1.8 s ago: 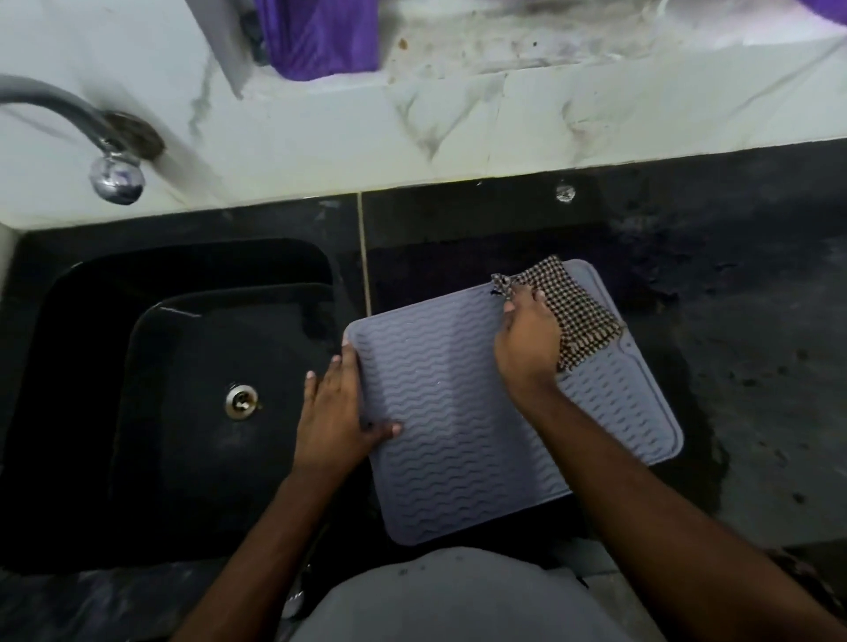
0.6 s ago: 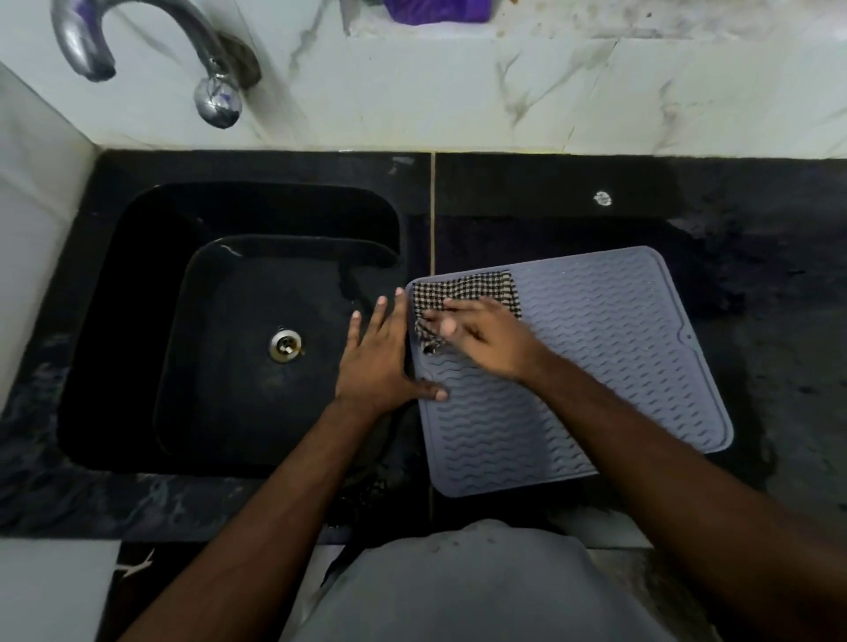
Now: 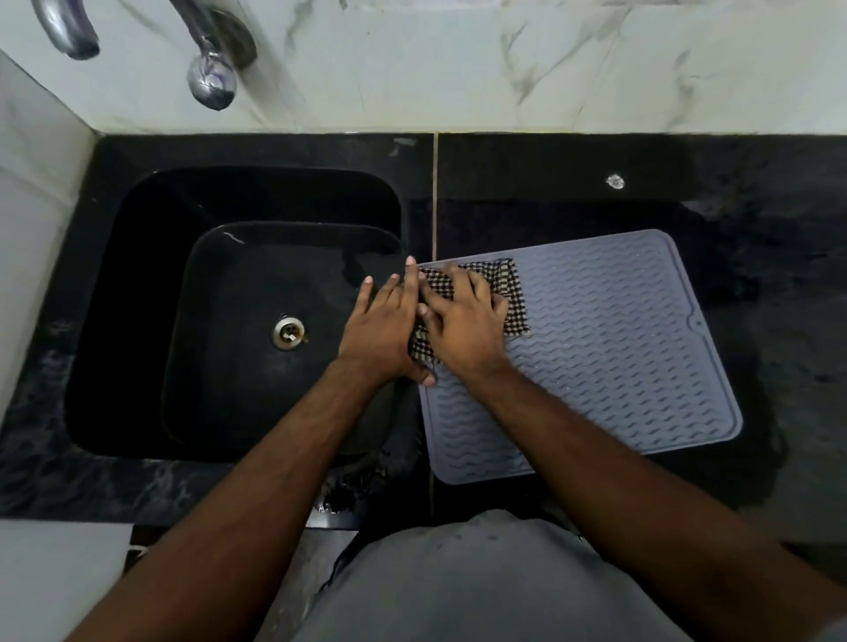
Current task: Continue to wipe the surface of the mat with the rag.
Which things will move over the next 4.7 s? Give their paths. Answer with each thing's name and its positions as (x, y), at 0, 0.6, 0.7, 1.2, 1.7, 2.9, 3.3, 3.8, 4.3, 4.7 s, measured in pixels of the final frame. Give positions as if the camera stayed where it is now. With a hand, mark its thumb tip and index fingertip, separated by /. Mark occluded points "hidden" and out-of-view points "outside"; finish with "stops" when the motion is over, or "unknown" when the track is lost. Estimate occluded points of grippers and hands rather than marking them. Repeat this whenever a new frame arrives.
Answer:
black and white checkered rag: (476, 302) (465, 290) (468, 282) (573, 274) (711, 240) (514, 330) (652, 330) (466, 358) (688, 333) (550, 375)
left hand: (440, 385)/(410, 265) (430, 352)/(417, 256) (428, 350)/(419, 256) (438, 323)/(430, 268) (433, 324)/(428, 271) (449, 395)/(440, 304) (454, 412)/(432, 318) (450, 406)/(433, 298) (476, 447)/(461, 338) (476, 446)/(459, 338)
right hand: (424, 307)/(423, 281) (431, 292)/(425, 276) (432, 285)/(426, 271) (561, 271)/(543, 239) (720, 246)/(731, 196) (539, 300)/(538, 276) (623, 348)/(617, 319) (444, 364)/(449, 347) (676, 360)/(699, 323) (515, 411)/(523, 370)

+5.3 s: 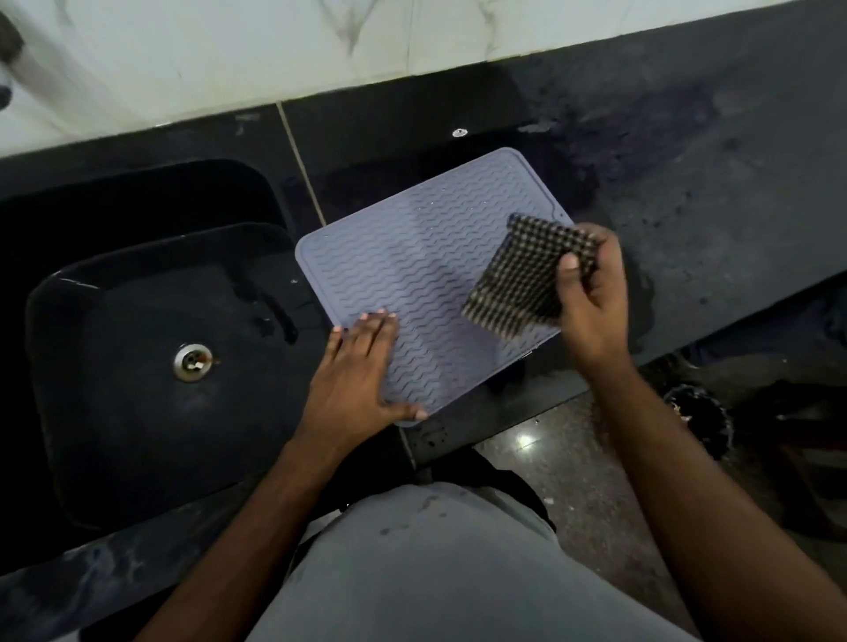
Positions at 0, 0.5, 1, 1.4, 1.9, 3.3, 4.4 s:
black and white checkered rag: (527, 274) (538, 295) (377, 374) (371, 388) (417, 299) (373, 355) (399, 246)
left hand: (432, 407)/(391, 311) (421, 411)/(384, 322) (399, 409)/(359, 313) (362, 462)/(337, 322) (375, 412)/(314, 310) (361, 376)/(279, 295) (379, 300)/(324, 261)
right hand: (565, 259)/(560, 244) (519, 324)/(530, 300) (385, 389)/(386, 368) (384, 429)/(361, 418) (436, 278)/(432, 272) (383, 319)/(375, 312) (435, 206)/(419, 202)

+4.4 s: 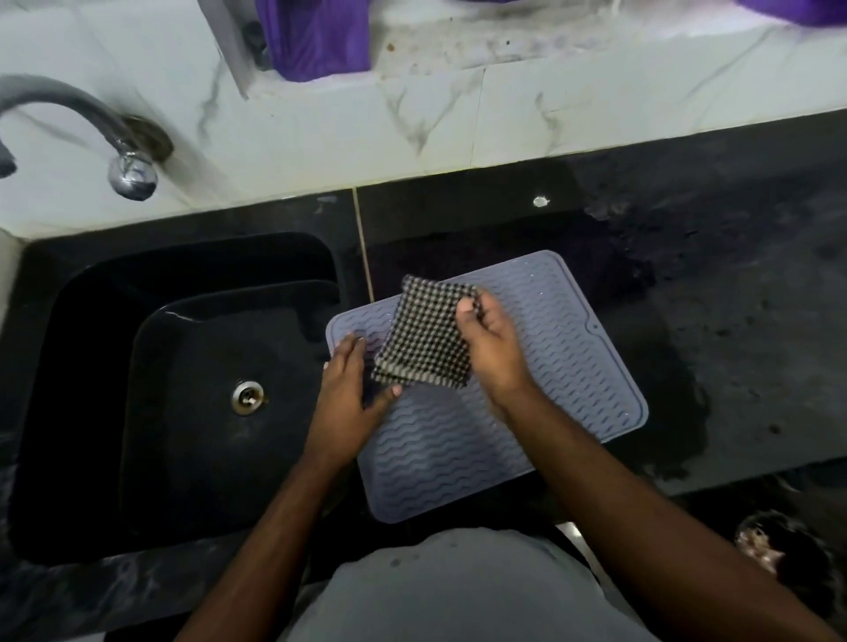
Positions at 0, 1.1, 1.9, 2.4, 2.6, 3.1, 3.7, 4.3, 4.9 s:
black and white checkered rag: (426, 334) (440, 277) (550, 197) (449, 292) (506, 255) (470, 287) (455, 312) (577, 255) (533, 268)
gray ribbed silicone mat: (482, 381) (457, 386) (470, 376) stops
left hand: (402, 379)/(362, 334) (425, 397)/(393, 322) (423, 400)/(387, 324) stops
right hand: (464, 301)/(451, 295) (427, 294)/(432, 289) (567, 201)/(569, 193) (454, 306)/(436, 293) (516, 268)/(495, 257) (457, 327)/(435, 293) (472, 323)/(458, 293) (595, 267)/(588, 239) (536, 271)/(534, 250)

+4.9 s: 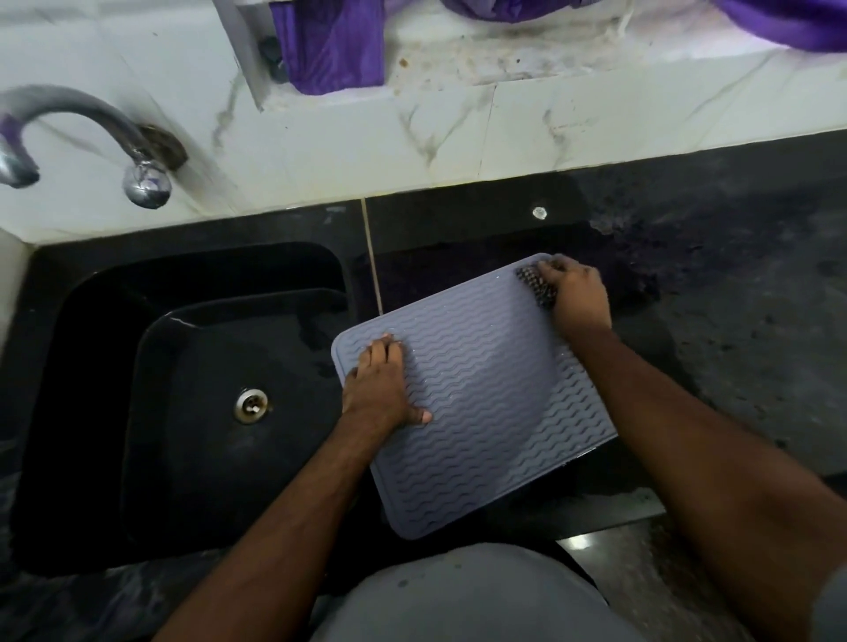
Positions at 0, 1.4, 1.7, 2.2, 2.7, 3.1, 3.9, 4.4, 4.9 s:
black and white checkered rag: (540, 281) (513, 272) (430, 332) (362, 347) (353, 365) (478, 331) (582, 301) (525, 344) (457, 395)
left hand: (433, 416)/(394, 335) (428, 410)/(390, 339) (416, 439)/(387, 362) (418, 440)/(386, 366) (408, 440)/(357, 389) (399, 435)/(360, 398) (426, 423)/(445, 373) (457, 470)/(436, 379) (470, 485)/(423, 385)
right hand: (544, 284)/(541, 263) (527, 290)/(513, 266) (417, 356)/(410, 326) (348, 363)/(344, 329) (339, 379)/(341, 337) (490, 351)/(471, 318) (596, 311)/(582, 281) (538, 356)/(518, 331) (468, 416)/(448, 386)

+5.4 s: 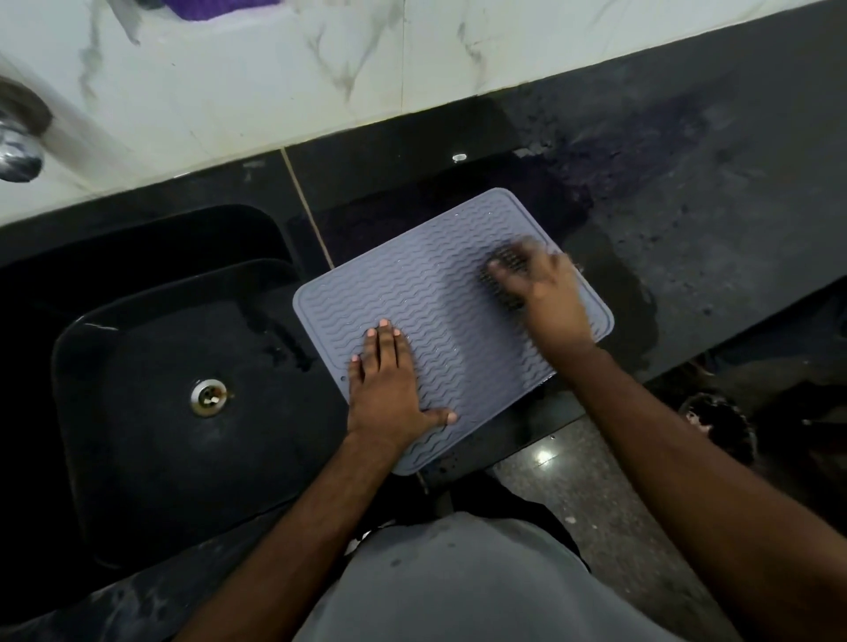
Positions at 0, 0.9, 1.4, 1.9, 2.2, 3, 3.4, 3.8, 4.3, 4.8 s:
black and white checkered rag: (510, 274) (550, 264) (502, 292) (466, 336) (502, 320) (494, 296) (512, 284) (510, 288) (509, 371) (560, 293)
right hand: (499, 281)/(496, 260) (570, 278)/(550, 246) (513, 324)/(503, 287) (476, 325)/(466, 313) (514, 305)/(516, 292) (504, 317)/(482, 288) (517, 313)/(508, 297) (532, 290)/(519, 262) (498, 349)/(480, 342) (576, 257)/(556, 267)

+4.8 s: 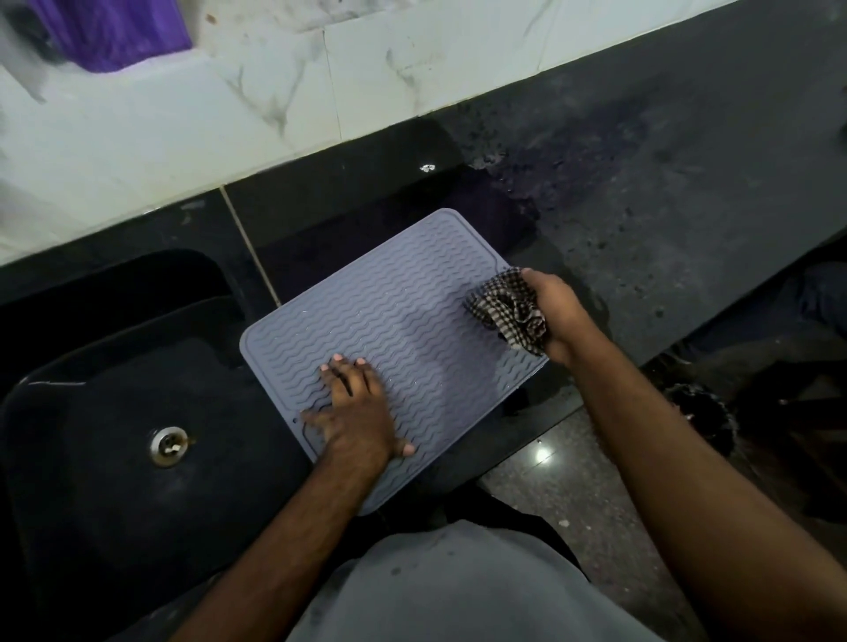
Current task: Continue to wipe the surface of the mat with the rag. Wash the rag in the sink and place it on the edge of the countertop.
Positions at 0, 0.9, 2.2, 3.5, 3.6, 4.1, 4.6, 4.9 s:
black and white checkered rag: (508, 311) (525, 328) (352, 348) (256, 511) (248, 528) (223, 581) (10, 562) outside
left hand: (412, 453)/(358, 360) (412, 450)/(358, 359) (342, 474)/(257, 418) (168, 541)/(217, 487) (137, 561)/(192, 503) (142, 595)/(146, 602) outside outside
right hand: (519, 274)/(503, 285) (531, 336)/(521, 306) (379, 371)/(358, 324) (237, 488)/(206, 477) (225, 494)/(197, 479) (190, 547)/(205, 510) outside/(14, 538) outside

